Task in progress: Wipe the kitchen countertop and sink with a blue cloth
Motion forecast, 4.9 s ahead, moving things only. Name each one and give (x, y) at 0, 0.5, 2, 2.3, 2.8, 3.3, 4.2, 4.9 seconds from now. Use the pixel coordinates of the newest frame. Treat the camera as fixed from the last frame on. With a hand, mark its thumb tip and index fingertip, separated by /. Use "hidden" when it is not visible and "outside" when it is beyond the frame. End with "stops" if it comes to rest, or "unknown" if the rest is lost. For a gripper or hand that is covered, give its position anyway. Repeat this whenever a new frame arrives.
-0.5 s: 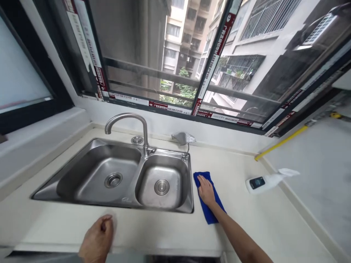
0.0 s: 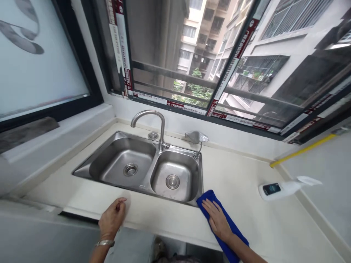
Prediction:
blue cloth: (222, 225) (198, 219) (149, 208) (150, 208) (150, 173) (154, 159) (113, 211) (105, 219)
left hand: (122, 202)/(125, 199) (119, 198)/(122, 197) (111, 204)/(116, 200) (112, 205)/(116, 202) (111, 205)/(115, 204) (110, 205)/(113, 204) (98, 205)/(112, 202) (84, 214)/(90, 203)
right hand: (213, 217)/(202, 204) (195, 232)/(179, 219) (139, 200)/(134, 190) (141, 196)/(137, 190) (150, 169)/(147, 166) (155, 159)/(153, 154) (113, 203)/(100, 203) (121, 216)/(119, 210)

